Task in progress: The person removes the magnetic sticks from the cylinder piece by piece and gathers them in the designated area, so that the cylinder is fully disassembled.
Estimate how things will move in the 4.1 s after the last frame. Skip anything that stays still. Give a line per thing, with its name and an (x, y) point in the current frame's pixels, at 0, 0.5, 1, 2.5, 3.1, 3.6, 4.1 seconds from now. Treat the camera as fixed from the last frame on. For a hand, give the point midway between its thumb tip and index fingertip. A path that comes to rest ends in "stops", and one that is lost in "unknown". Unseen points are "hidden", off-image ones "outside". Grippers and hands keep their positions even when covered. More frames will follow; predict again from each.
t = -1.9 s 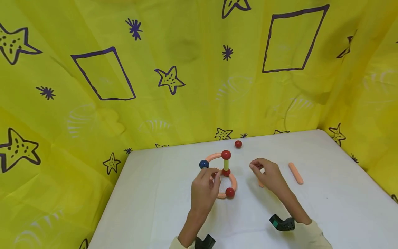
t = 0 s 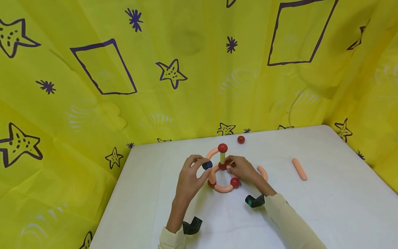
curved peach magnetic stick: (212, 177) (219, 180) (230, 178) (232, 179) (237, 183) stops
red magnetic ball: (223, 148) (217, 149) (214, 151) stops
blue magnetic ball: (207, 165) (212, 170) (221, 173) stops
left hand: (213, 167) (217, 173) (225, 175) stops
right hand: (228, 166) (223, 166) (222, 169) (233, 179) stops

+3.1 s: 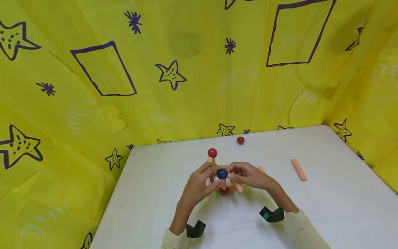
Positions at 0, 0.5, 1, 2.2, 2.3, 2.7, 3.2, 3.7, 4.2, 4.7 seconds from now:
curved peach magnetic stick: (237, 184) (238, 184) (238, 184) (245, 177) (248, 174) (263, 170) (270, 172) (271, 174) (273, 174) (269, 174)
right hand: (232, 178) (231, 178) (231, 178) (238, 170) (241, 166) (257, 160) (268, 164) (269, 168) stops

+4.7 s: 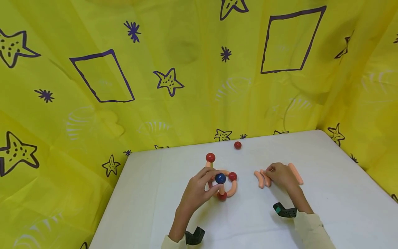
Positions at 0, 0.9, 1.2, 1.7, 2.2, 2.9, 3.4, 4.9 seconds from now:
curved peach magnetic stick: (208, 165) (208, 165) (208, 165) (208, 165) (207, 167) (211, 175) stops
right hand: (269, 174) (259, 168) (243, 174) (233, 177) (230, 175) (227, 170) (227, 170) (226, 178)

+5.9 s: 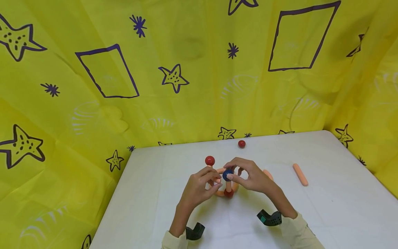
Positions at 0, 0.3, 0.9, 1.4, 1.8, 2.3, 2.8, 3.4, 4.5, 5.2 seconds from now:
curved peach magnetic stick: (212, 175) (211, 173) (210, 170) (208, 171) (207, 172) (208, 172) (207, 171) (206, 172) (181, 183) (177, 185)
left hand: (224, 182) (223, 183) (222, 184) (215, 177) (211, 172) (213, 172) (213, 171) (213, 173) (184, 178) (181, 181)
right hand: (230, 173) (233, 162) (215, 161) stops

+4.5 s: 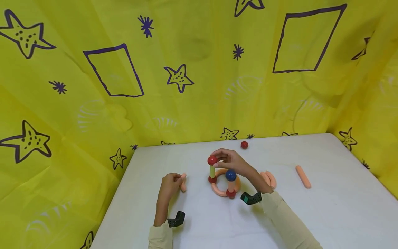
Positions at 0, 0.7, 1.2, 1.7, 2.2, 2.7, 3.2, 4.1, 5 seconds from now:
red magnetic ball: (213, 160) (212, 160) (212, 160) (212, 161) (212, 161) (212, 160) (213, 157) (236, 150) (252, 146)
left hand: (186, 178) (183, 180) (190, 174) (214, 169) stops
right hand: (216, 161) (216, 162) (215, 162) (215, 163) (215, 163) (214, 162) (215, 160) (238, 151) (255, 148)

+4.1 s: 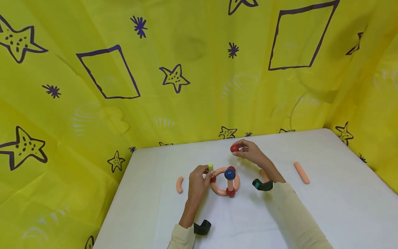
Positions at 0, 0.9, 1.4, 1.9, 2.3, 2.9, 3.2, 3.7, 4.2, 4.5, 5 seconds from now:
red magnetic ball: (234, 149) (250, 144) stops
left hand: (216, 170) (215, 170) (215, 170) (215, 170) (215, 169) (208, 167) (223, 178) (235, 182) stops
right hand: (236, 150) (254, 145) (255, 146) (256, 145) (259, 143) (242, 151) (234, 169) (231, 177) stops

